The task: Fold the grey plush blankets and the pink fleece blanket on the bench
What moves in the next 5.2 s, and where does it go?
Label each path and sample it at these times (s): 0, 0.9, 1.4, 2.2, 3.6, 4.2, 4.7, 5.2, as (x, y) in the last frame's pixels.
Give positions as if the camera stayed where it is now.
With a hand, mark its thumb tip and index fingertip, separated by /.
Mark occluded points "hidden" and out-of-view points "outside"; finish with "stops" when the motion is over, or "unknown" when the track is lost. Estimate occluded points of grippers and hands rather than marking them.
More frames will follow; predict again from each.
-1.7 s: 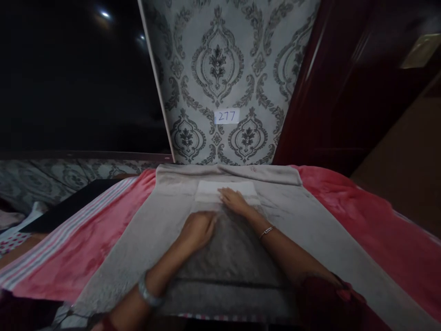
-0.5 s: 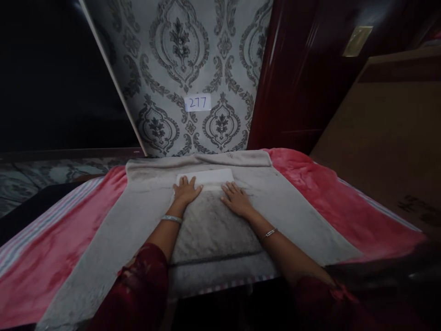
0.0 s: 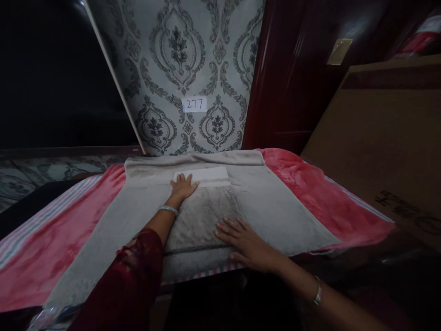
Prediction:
left hand: (198, 182)/(190, 175) (216, 187)/(220, 183) (216, 201)/(210, 189) (194, 204)/(188, 190) (200, 243)/(194, 221) (174, 254)/(178, 233) (167, 249)/(176, 231) (185, 247)/(182, 227)
right hand: (226, 260)/(214, 235) (224, 250)/(207, 238) (210, 187)/(206, 183) (210, 194)/(206, 188) (210, 195)/(206, 188) (202, 214)/(195, 203) (206, 260)/(194, 237) (236, 252)/(226, 235)

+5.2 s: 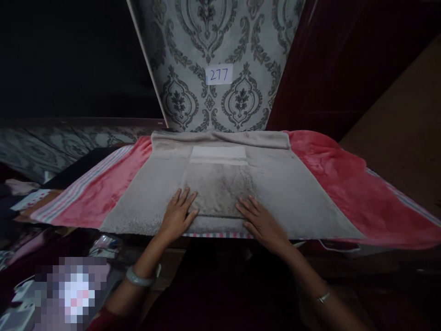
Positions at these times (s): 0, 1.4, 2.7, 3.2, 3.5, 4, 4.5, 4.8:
small folded grey plush blanket with white band: (218, 181) (210, 185) (213, 183) (217, 183) (278, 184) hidden hidden hidden
left hand: (196, 210)/(196, 194) (187, 185)/(188, 179) (192, 163)/(193, 161) (196, 152)/(194, 141) (249, 138)/(250, 120) unknown
right hand: (243, 222)/(235, 206) (246, 189)/(243, 190) (240, 165)/(241, 158) (253, 161)/(256, 148) (363, 179)/(370, 153) unknown

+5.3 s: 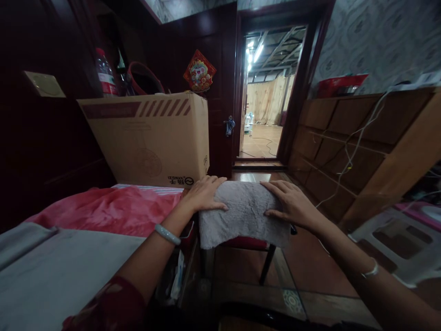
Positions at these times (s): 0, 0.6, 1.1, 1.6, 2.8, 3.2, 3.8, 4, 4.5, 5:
small folded grey plush blanket with white band: (243, 207) (246, 197) (246, 206) (244, 200) (242, 210) (242, 210) hidden hidden hidden hidden
left hand: (228, 208)/(227, 179) (223, 208)/(226, 183) (225, 210)/(228, 179) (236, 211)/(238, 181) outside/(97, 299) unknown
right hand: (263, 210)/(260, 181) (269, 204)/(267, 183) (260, 214)/(260, 180) (251, 209)/(246, 183) unknown

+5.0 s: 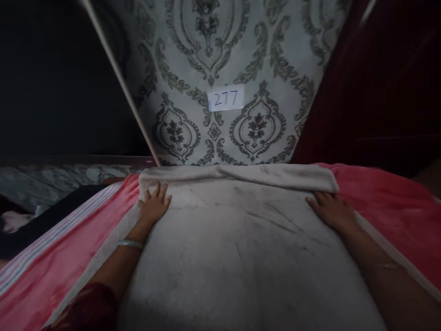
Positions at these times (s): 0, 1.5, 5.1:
large grey plush blanket: (234, 239) (221, 243) (221, 242)
right hand: (308, 198)/(310, 193) (348, 200)/(349, 200) (349, 207)/(338, 197)

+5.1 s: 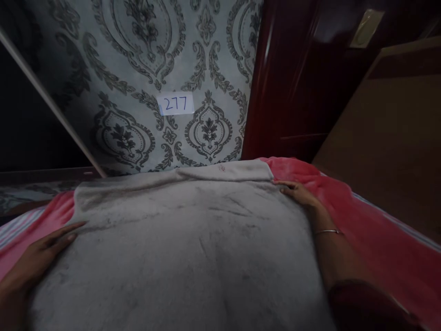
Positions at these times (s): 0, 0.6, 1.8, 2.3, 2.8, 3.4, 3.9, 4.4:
large grey plush blanket: (189, 248) (198, 253) (193, 256) (185, 251) (194, 248) (207, 255) (205, 253) (202, 261)
right hand: (278, 190)/(272, 184) (281, 183)/(278, 181) (281, 191)/(279, 188) (284, 188)/(286, 189) (281, 191)/(286, 194) (284, 190)/(289, 191) (279, 191)/(280, 192) (251, 203)/(251, 199)

